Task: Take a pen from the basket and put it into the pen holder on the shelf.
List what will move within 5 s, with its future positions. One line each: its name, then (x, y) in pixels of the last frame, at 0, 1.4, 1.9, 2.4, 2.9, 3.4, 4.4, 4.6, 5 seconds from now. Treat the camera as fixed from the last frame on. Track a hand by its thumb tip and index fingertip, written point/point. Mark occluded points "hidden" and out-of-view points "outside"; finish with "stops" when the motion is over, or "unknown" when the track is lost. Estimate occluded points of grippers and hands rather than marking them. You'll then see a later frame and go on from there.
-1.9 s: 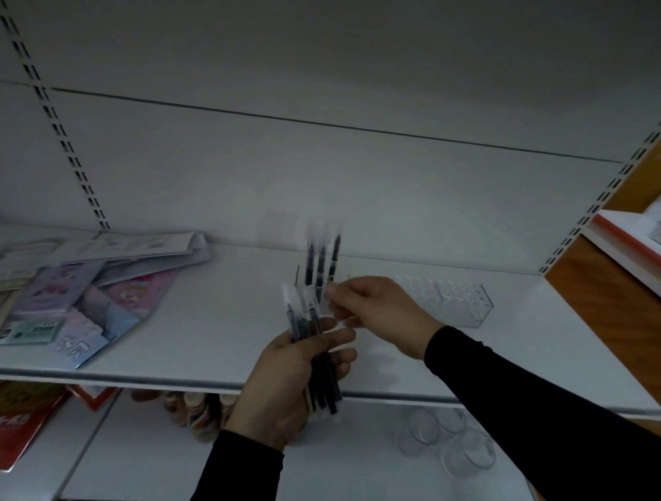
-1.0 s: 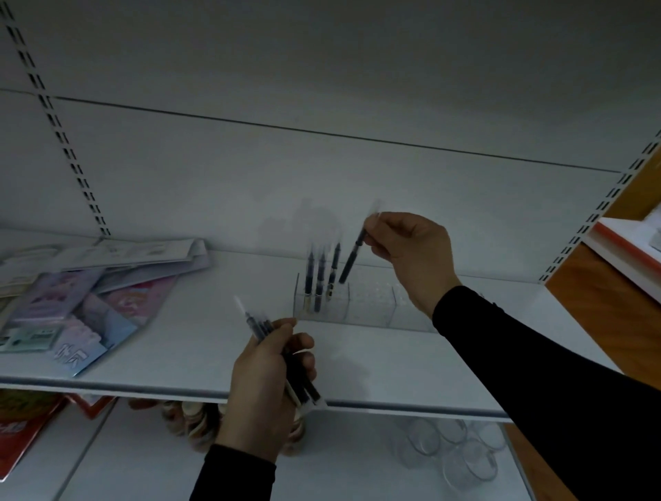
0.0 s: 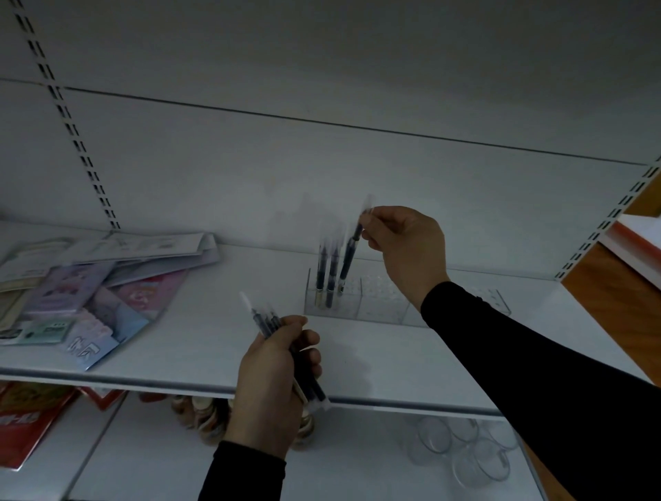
small bunch of black pens: (288, 352) (324, 354) (319, 355) (297, 356) (286, 352) (287, 351) (337, 351) (345, 350) hidden
black pen with clear cap: (354, 239) (348, 260) (348, 260) hidden hidden hidden hidden hidden hidden
black pen with clear cap: hidden hidden (356, 323) (370, 243) (351, 254) (345, 264) stops
black pen with clear cap: hidden hidden hidden hidden hidden hidden (344, 343) (353, 342) (354, 327)
left hand: (298, 323)/(307, 320) (343, 334)/(360, 328) (337, 335)/(352, 329) (315, 328)/(310, 334) (294, 325)/(300, 329) (295, 324)/(303, 323) (349, 334)/(366, 326) (357, 332)/(373, 323) (350, 322)/(361, 316)
right hand: (366, 215)/(366, 215) (330, 289)/(330, 307) (360, 276)/(354, 282) (384, 218)/(380, 219) (362, 228)/(357, 227) (356, 244)/(355, 240) (341, 306)/(335, 317) (351, 308)/(346, 312) (351, 291)/(358, 298)

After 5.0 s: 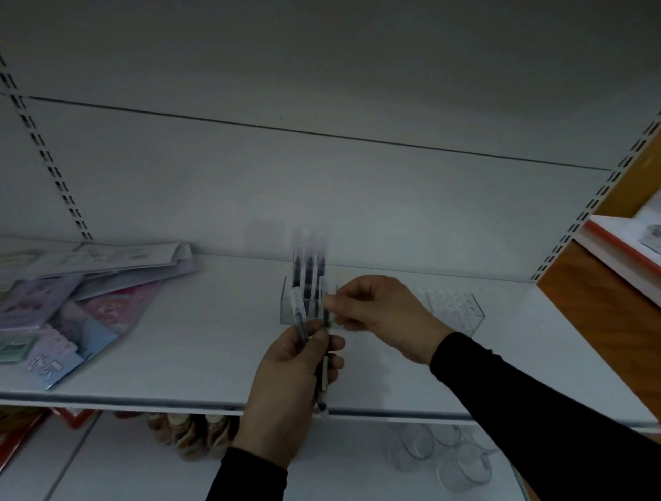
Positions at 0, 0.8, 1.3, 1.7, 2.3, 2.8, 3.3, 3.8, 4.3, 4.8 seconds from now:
black pen with clear cap: (324, 336) (352, 238) (339, 249) (335, 263) (333, 265) (333, 265) (333, 265) (333, 265) (333, 265) hidden
black pen with clear cap: (308, 347) (283, 350) (274, 343) (273, 342) (291, 340) (324, 344) (328, 342) (356, 250) (347, 249) (335, 271)
left hand: (322, 330)/(333, 324) (289, 339)/(293, 328) (278, 331)/(284, 323) (278, 330)/(284, 322) (298, 328)/(305, 319) (327, 334)/(349, 328) (327, 329)/(351, 328) (296, 329)/(278, 311) (295, 351)/(263, 339) (293, 350)/(263, 334)
right hand: (322, 300)/(330, 306) (365, 211)/(360, 213) (344, 225)/(341, 225) (337, 242)/(336, 244) (338, 272)/(336, 283) (325, 302)/(319, 306) (337, 297)/(329, 300) (363, 225)/(362, 223) (353, 225)/(353, 225) (337, 250)/(338, 248)

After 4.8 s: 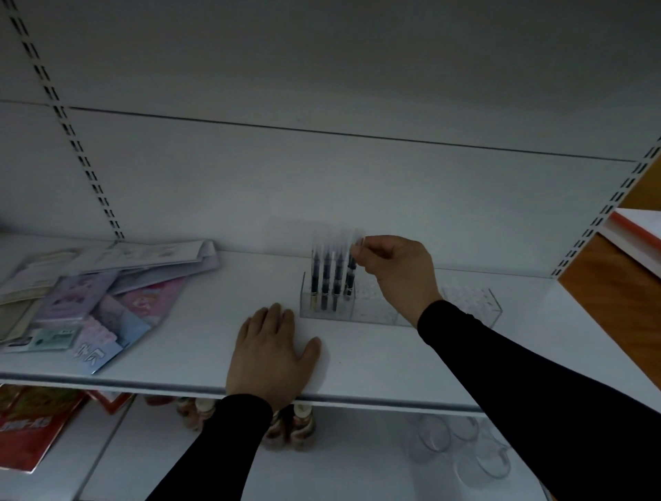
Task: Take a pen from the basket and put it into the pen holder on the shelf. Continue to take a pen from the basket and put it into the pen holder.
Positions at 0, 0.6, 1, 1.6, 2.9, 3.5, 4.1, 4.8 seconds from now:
left hand: (312, 342)/(283, 327) (315, 339)/(286, 313) (310, 337)/(283, 308) outside/(353, 493) outside outside outside outside
right hand: (354, 246)/(355, 244) (361, 259)/(362, 260) (386, 326)/(382, 301) outside outside outside outside (457, 483)/(443, 472)

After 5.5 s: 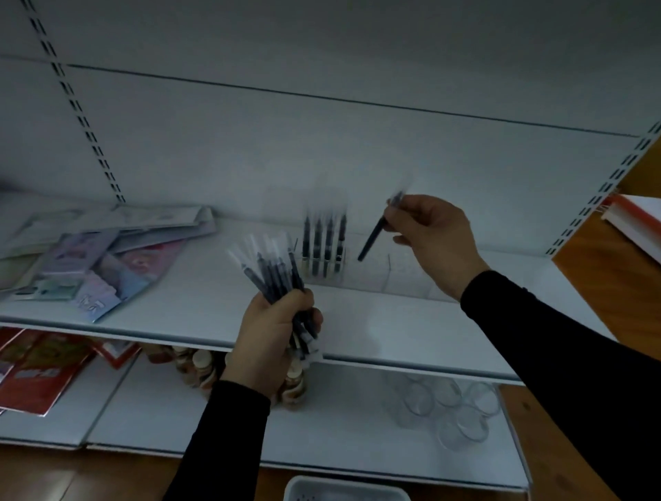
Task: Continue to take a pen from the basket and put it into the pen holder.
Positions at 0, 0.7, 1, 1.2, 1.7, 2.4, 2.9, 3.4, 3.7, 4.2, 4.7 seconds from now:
large bunch of black pens: (283, 294) (265, 288) (264, 289) (265, 290) (272, 292) (310, 301) (294, 300) (285, 297) stops
black pen with clear cap: (381, 223) (347, 213) (340, 223) (337, 234) stops
black pen with clear cap: hidden hidden hidden hidden hidden (330, 285) (380, 222) (369, 207) (361, 210) (354, 229) (352, 233)
left hand: (309, 291)/(304, 293) (289, 287)/(290, 292) (289, 288)/(289, 290) (291, 290)/(291, 292) (298, 291)/(297, 294) (335, 301)/(340, 288) (316, 292)/(314, 292) (309, 289)/(307, 287) stops
right hand: (389, 208)/(387, 206) (357, 207)/(360, 203) (349, 217)/(350, 214) (345, 227)/(346, 225) (343, 237)/(346, 235) (327, 281)/(327, 287) (387, 211)/(383, 214) (373, 200)/(373, 200) (365, 204)/(364, 204) (358, 223)/(355, 224) (357, 230)/(356, 229)

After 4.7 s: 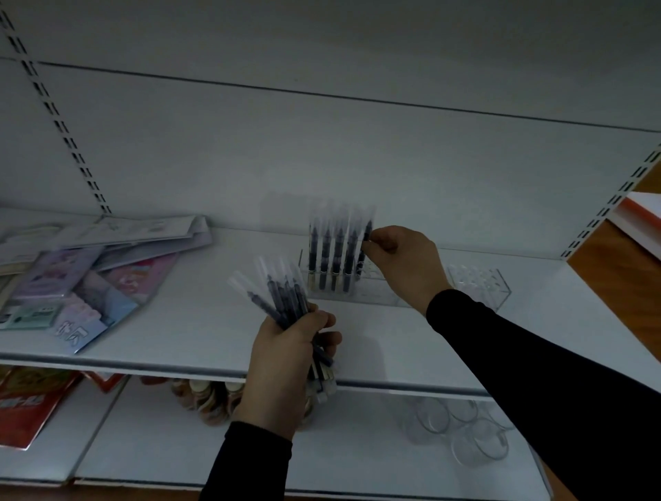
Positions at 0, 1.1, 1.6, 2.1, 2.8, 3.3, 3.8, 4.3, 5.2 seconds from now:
large bunch of black pens: (295, 321) (327, 330) (299, 326) (294, 325) (293, 322) (308, 323) (336, 331) (316, 326) (301, 325)
black pen with clear cap: hidden (364, 317) (392, 227) (382, 221) (365, 249) (364, 249) (364, 249) (364, 249) hidden
black pen with clear cap: hidden hidden hidden hidden hidden hidden (353, 332) (383, 254) (369, 244)
left hand: (322, 310)/(319, 308) (356, 323)/(363, 326) (326, 311)/(323, 318) (321, 309)/(318, 316) (320, 309)/(318, 316) (332, 308)/(333, 315) (366, 324)/(375, 322) (342, 314)/(344, 319) (328, 313)/(331, 318)
right hand: (369, 240)/(367, 238) (368, 277)/(362, 288) (405, 208)/(400, 207) (392, 205)/(387, 204) (374, 235)/(370, 235) (359, 269)/(357, 288) (350, 298)/(348, 315) (397, 228)/(392, 234) (377, 226)/(380, 225)

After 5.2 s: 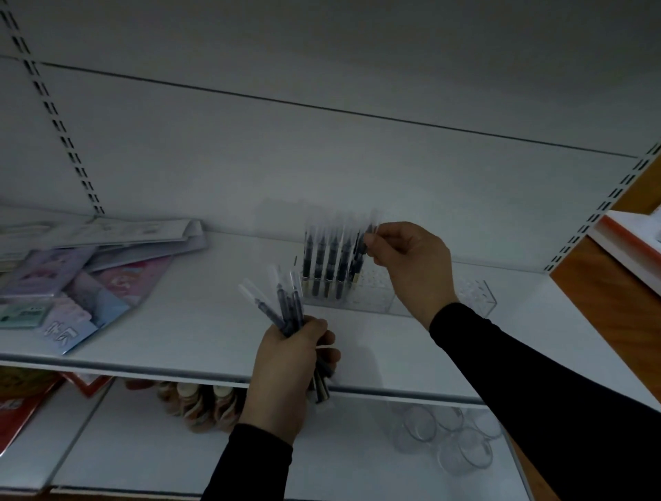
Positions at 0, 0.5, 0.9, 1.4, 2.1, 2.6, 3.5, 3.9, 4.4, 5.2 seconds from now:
large bunch of black pens: (294, 330) (297, 330) (312, 332) (351, 335) (339, 333) (302, 324) (294, 323) (297, 324) (301, 329) (344, 333)
black pen with clear cap: (362, 252) (356, 264) stops
black pen with clear cap: hidden hidden hidden hidden (399, 290) (398, 234) (372, 247) (373, 247) (368, 254) (368, 254)
left hand: (320, 318)/(323, 323) (323, 318)/(325, 323) (338, 322)/(336, 329) (356, 352)/(349, 355) (378, 326)/(349, 345) (325, 309)/(314, 327) (316, 307)/(306, 322) (320, 308)/(310, 323) (328, 312)/(317, 327) (371, 321)/(377, 323)
right hand: (371, 235)/(373, 235) (363, 250)/(366, 252) (369, 269)/(372, 278) (350, 304)/(369, 317) (417, 260)/(411, 274) (413, 212)/(409, 210) (381, 226)/(377, 223) (382, 227)/(376, 228) (377, 239)/(376, 232) (360, 307)/(356, 315)

